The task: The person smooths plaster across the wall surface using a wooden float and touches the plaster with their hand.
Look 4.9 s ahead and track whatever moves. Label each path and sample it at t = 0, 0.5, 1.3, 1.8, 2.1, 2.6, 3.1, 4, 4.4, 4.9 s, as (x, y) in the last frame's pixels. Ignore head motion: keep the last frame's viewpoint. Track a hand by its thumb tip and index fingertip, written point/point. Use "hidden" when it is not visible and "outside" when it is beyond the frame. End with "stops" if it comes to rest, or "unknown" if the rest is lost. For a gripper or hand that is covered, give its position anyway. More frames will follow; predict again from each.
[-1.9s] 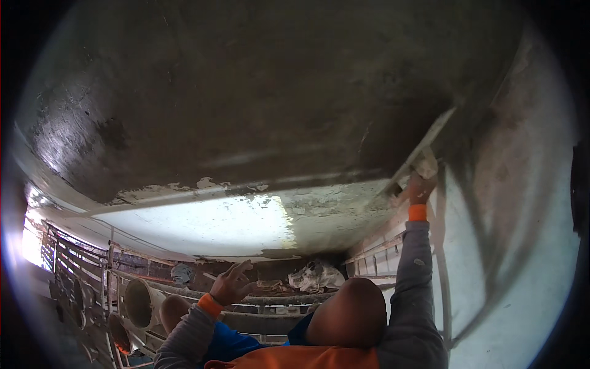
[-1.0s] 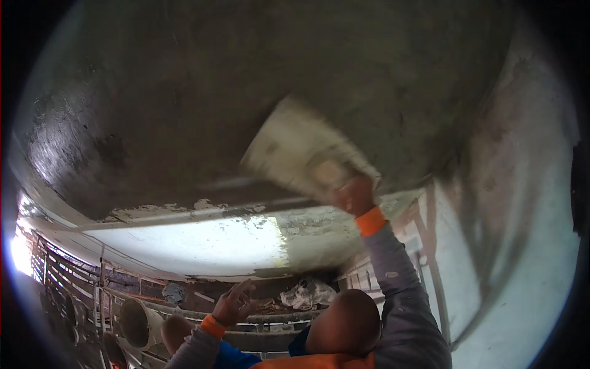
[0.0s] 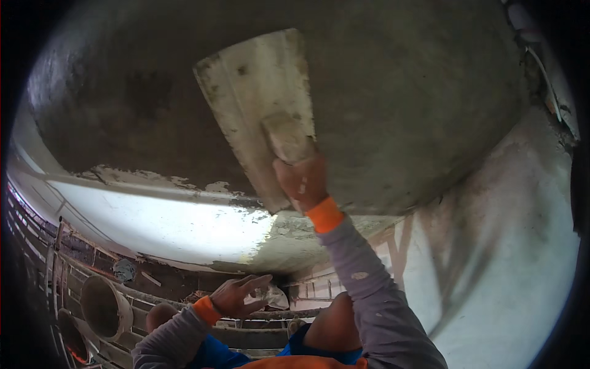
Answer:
wooden plastering float: (265, 115) (191, 170) (316, 160) (331, 64) (435, 107) (425, 165) (432, 107) (326, 215) (298, 245) (355, 173)
left hand: (265, 304)/(268, 274) (240, 329)/(246, 304) (253, 250)/(253, 223) (344, 100)/(316, 37) (436, 131)/(438, 83) (419, 193)/(432, 163) (436, 123)/(459, 103) (320, 223)/(328, 212) (294, 246)/(297, 236) (355, 192)/(366, 153)
right hand: (279, 155)/(286, 132) (235, 194)/(230, 163) (332, 183)/(341, 166) (295, 118)/(305, 106) (407, 128)/(410, 131) (404, 183)/(403, 176) (447, 126)/(462, 106) (335, 227)/(335, 217) (302, 250)/(301, 240) (377, 185)/(381, 162)

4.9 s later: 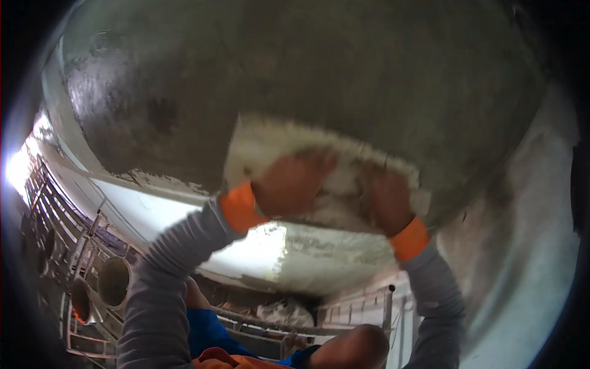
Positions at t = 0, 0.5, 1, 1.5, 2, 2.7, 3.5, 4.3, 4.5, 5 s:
wooden plastering float: (327, 175) (331, 23) (298, 1) (265, 68) (275, 224) (254, 202) (231, 126) (209, 54) (214, 32) outside
left hand: (326, 194)/(333, 152) (325, 25)/outside outside (271, 64)/(262, 27) (264, 231)/(268, 218) (260, 216)/(252, 198) (244, 147)/(230, 119) (215, 78)/(202, 45) (217, 30)/(207, 5) outside
right hand: (357, 189)/(357, 163) (366, 27)/(370, 17) outside (283, 65)/(289, 47) (277, 230)/(278, 232) (270, 211)/(273, 204) (260, 133)/(263, 126) (236, 63)/(242, 62) (243, 23)/(243, 12) outside

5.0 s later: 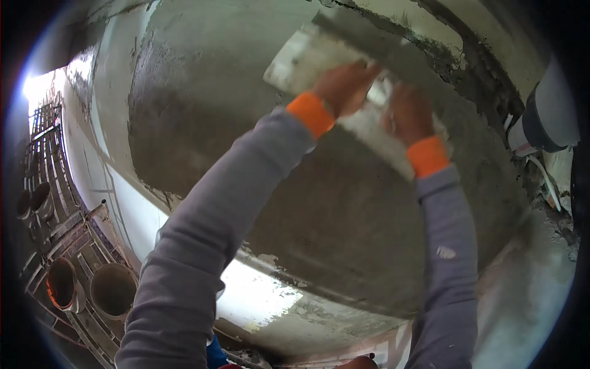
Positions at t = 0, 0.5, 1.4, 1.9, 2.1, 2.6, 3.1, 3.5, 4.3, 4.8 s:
wooden plastering float: (361, 97) (334, 159) (320, 190) (285, 268) (278, 301) (301, 269) (296, 283) (282, 302) (251, 272) (237, 250)
left hand: (368, 98)/(375, 67) (331, 158)/(337, 129) (312, 202)/(318, 181) (278, 274)/(279, 263) (258, 303)/(263, 287) (223, 239)/(221, 237) (228, 252)/(227, 243) (227, 291)/(224, 281) (255, 316)/(252, 309) (255, 275)/(250, 260)
right hand: (388, 102)/(393, 95) (350, 161)/(353, 157) (329, 205)/(331, 207) (284, 275)/(285, 276) (275, 301)/(276, 294) (315, 285)/(320, 278) (300, 288)/(301, 283) (282, 304)/(283, 301) (249, 291)/(253, 280) (252, 286)/(257, 270)

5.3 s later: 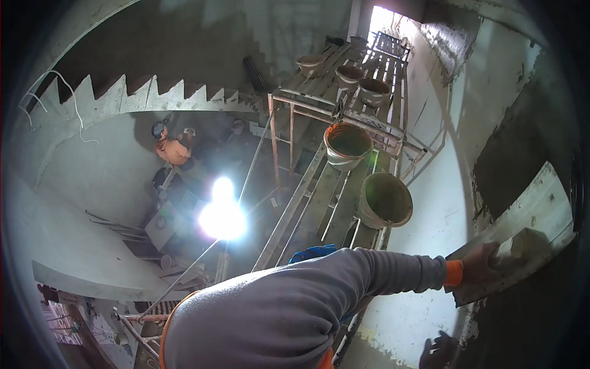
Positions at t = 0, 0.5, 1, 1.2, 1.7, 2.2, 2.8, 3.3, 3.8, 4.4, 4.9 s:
wooden plastering float: (516, 242) (557, 195) (552, 154) (538, 134) (518, 121) (513, 116) (521, 134) (507, 181) hidden hidden hidden
left hand: (498, 275)/(503, 249) (533, 236)/(543, 211) (541, 194)/(546, 174) (533, 179)/(535, 161) (519, 161)/(521, 145) (513, 154)/(514, 133) (522, 170)/(526, 146) (497, 145)/(508, 151) (514, 356)/(530, 332) unknown
right hand: (433, 339)/(444, 331) (391, 364)/(401, 359) outside outside (395, 367)/(405, 363) (396, 357)/(404, 355) outside (400, 366)/(408, 364) outside unknown

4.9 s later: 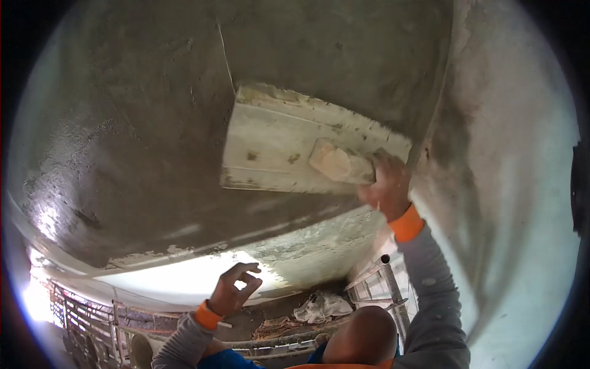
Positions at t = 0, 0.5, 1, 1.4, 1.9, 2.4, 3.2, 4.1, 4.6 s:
wooden plastering float: (313, 146) (338, 186) (424, 115) (212, 150) (443, 49) (423, 7) outside (373, 26) (340, 43)
left hand: (261, 282)/(257, 264) (273, 302)/(273, 291) (253, 303)/(252, 293) (258, 304)/(257, 293) (258, 295)/(256, 284) (258, 299)/(261, 288) (276, 296)/(277, 285) (281, 291)/(281, 278) (277, 291)/(277, 279)
right hand: (363, 177)/(369, 150) (368, 199)/(362, 181) (424, 136)/(428, 132) (252, 184)/(252, 157) (454, 54)/(458, 42) (433, 17)/(436, 21) outside (412, 42)/(417, 28) (369, 61)/(378, 47)

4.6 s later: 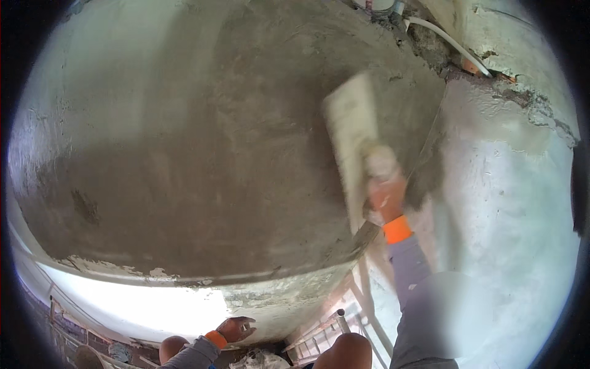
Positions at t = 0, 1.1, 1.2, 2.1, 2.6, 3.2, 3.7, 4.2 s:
wooden plastering float: (360, 152) (418, 146) (412, 144) (325, 194) (385, 207) (372, 258) (395, 243) (312, 304)
left hand: (254, 328)/(253, 319) (257, 327)/(256, 318) (252, 331)/(250, 321) (258, 337)/(257, 325) (254, 339)/(254, 328) (235, 341)/(233, 331) (244, 342)/(242, 331) (236, 347)/(236, 336)
right hand: (373, 169)/(381, 161) (423, 152)/(424, 152) (417, 152)/(416, 153) (346, 219)/(353, 207) (375, 222)/(375, 221) (367, 266)/(374, 256) (387, 252)/(397, 239) (316, 302)/(323, 296)

